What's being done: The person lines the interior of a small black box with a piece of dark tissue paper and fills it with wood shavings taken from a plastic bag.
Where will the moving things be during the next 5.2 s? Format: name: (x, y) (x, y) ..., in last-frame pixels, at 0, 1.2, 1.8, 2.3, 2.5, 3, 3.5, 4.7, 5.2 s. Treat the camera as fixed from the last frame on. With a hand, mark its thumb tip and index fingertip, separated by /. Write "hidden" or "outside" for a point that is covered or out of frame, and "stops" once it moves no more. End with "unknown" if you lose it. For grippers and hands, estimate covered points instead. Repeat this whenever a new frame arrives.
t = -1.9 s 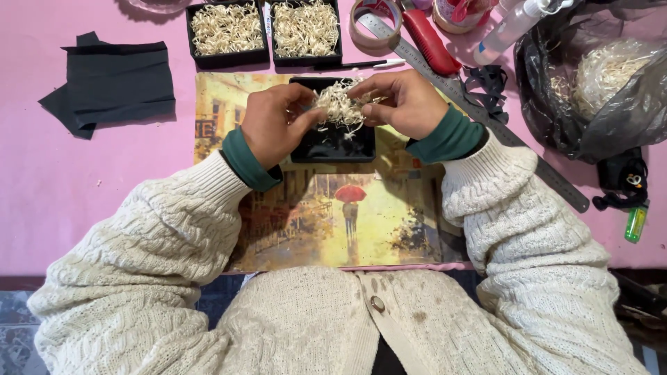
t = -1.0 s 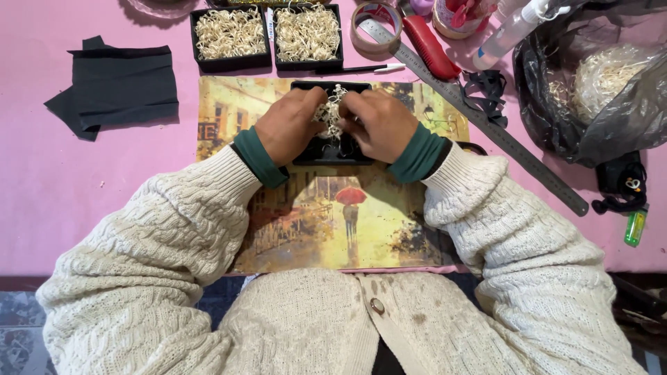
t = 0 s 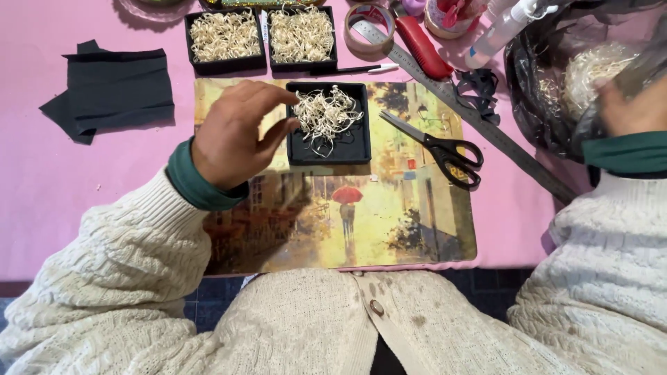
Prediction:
black plastic bag of wood shavings: (589, 79) (537, 124) (471, 108) (468, 123) (468, 120) (467, 124) (468, 123) (465, 127) (456, 116)
left hand: (295, 121)/(293, 105) (397, 147)/(390, 102) (419, 127)/(420, 123) (419, 103)/(424, 102) (441, 86)/(442, 81) (425, 98)/(429, 89) (432, 93)/(434, 91) (429, 106)/(423, 101) (409, 148)/(416, 145)

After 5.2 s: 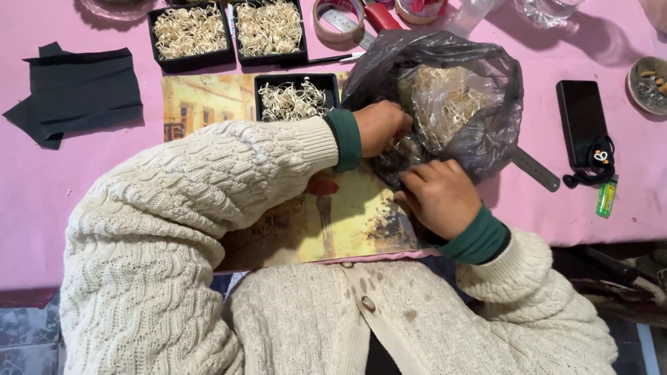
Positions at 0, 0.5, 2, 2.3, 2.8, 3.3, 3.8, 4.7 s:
black plastic bag of wood shavings: (436, 106) (437, 108) (435, 110) (435, 106) (425, 101) (421, 103) (433, 106) (432, 110)
left hand: (390, 141)/(397, 138) (388, 149)/(394, 150) (378, 148)/(384, 150) (373, 108)/(384, 108) (289, 112)/(310, 99) (308, 104)/(316, 96) (363, 154)/(363, 153) (390, 160)/(390, 165)
right hand: (400, 192)/(403, 177) (396, 192)/(397, 179) (406, 163)/(393, 152) (404, 162)/(392, 151) (346, 123)/(323, 102) (380, 132)/(355, 109) (384, 195)/(388, 166) (376, 206)/(387, 198)

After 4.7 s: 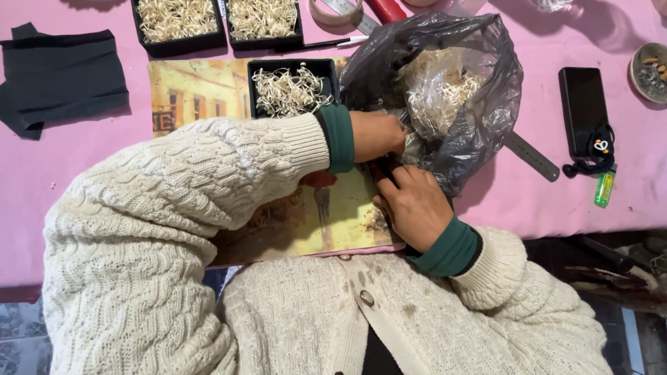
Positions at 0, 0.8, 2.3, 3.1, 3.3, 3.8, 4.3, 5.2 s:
black plastic bag of wood shavings: (434, 98) (435, 98) (454, 97) (454, 98) (454, 98) (454, 98) (434, 96) (436, 111)
left hand: (388, 150)/(389, 155) (298, 94)/(309, 95) (355, 161)/(346, 165) (415, 211)/(403, 194) (417, 227)/(414, 214) (454, 90)/(451, 103) (447, 127)/(454, 107) (390, 54)/(404, 30)
right hand: (375, 197)/(386, 189) (405, 190)/(389, 172) (451, 149)/(463, 131) (415, 215)/(414, 215) (434, 224)/(434, 226) (566, 250)/(561, 231) (458, 137)/(513, 70) (507, 124)/(519, 84)

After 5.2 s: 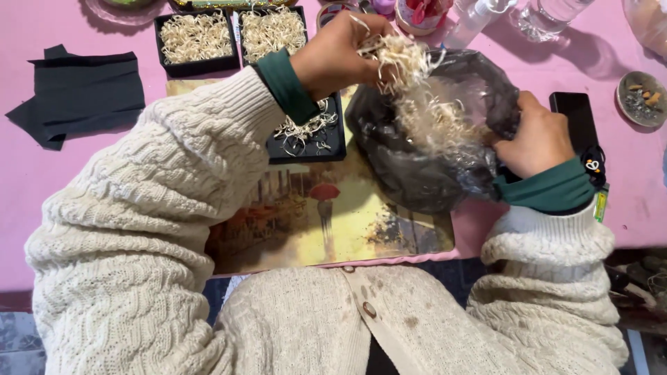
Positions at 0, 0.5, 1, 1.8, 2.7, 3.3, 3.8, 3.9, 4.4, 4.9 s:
black plastic bag of wood shavings: (434, 129) (466, 116) (469, 106) stops
clump of wood shavings: (399, 63) (280, 27) (284, 99) (280, 100) (287, 113) (291, 119) (282, 119) (283, 122) (277, 121) (290, 120)
left hand: (391, 76)/(403, 55) (289, 33)/(295, 13) (310, 107)/(312, 89) (275, 123)/(268, 115) (299, 132)/(306, 123) (300, 140)/(292, 109) (291, 125)/(298, 105) (290, 124)/(299, 103) (283, 112)/(294, 102) (294, 115)/(294, 90)
right hand: (500, 142)/(511, 106) (529, 128)/(552, 93) (334, 137)/(361, 80) (340, 89)/(339, 73) (313, 131)/(317, 129) (303, 146)/(320, 120) (326, 114)/(311, 96) (318, 121)/(306, 96) (315, 122)/(294, 97) (313, 123)/(312, 97)

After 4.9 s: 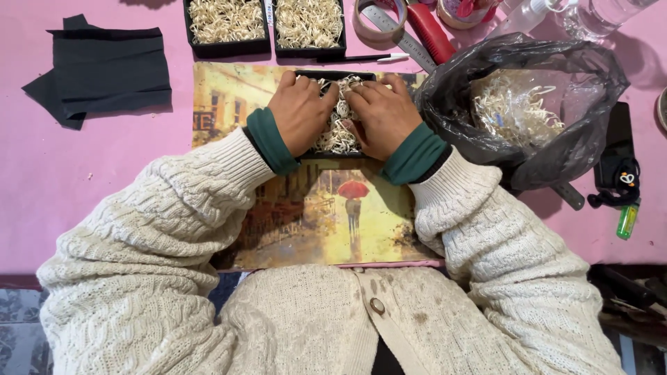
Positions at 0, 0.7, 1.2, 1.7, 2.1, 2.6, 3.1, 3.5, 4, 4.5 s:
black plastic bag of wood shavings: (521, 110) (521, 110) (521, 110) (527, 122) (510, 123) (508, 119) (506, 120) (498, 121) (523, 113) (523, 113)
clump of wood shavings: (340, 119) (352, 99) (352, 99) (352, 99) (352, 99) (352, 99) (352, 99) hidden hidden hidden
clump of wood shavings: hidden hidden hidden hidden hidden (524, 110) (632, 58) (593, 51) (357, 84) (344, 93)
left hand: (326, 107)/(329, 81) (316, 97)/(324, 95) (319, 92)/(322, 81) (498, 100)/(518, 108) (519, 118)/(514, 110) (494, 112)/(497, 103) (489, 110)/(488, 111) (474, 105)/(507, 83) (369, 105)/(377, 71) (323, 93)/(322, 83)
right hand: (348, 118)/(349, 90) (376, 109)/(352, 97) (438, 110)/(432, 101) (565, 118)/(567, 102) (539, 130)/(537, 113) (530, 110)/(530, 96) (661, 52)/(658, 40) (624, 48)/(627, 20) (370, 102)/(362, 80) (379, 103)/(378, 89)

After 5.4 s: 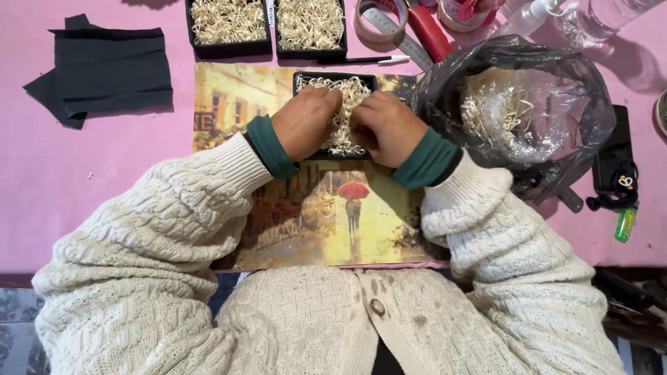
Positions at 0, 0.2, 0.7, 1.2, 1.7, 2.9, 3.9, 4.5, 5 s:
left hand: (332, 124)/(336, 109) (334, 125)/(341, 105) (320, 122)/(328, 99) (324, 124)/(329, 99) (320, 105)/(321, 114) (349, 108)/(358, 88) (323, 175)/(312, 168) (354, 189)/(338, 181) (339, 165)/(339, 161)
right hand: (357, 137)/(356, 122) (356, 129)/(354, 112) (354, 119)/(349, 99) (369, 115)/(352, 104) (388, 106)/(371, 102) (413, 109)/(404, 98) (366, 158)/(367, 150) (368, 142)/(373, 140) (376, 141)/(377, 140)

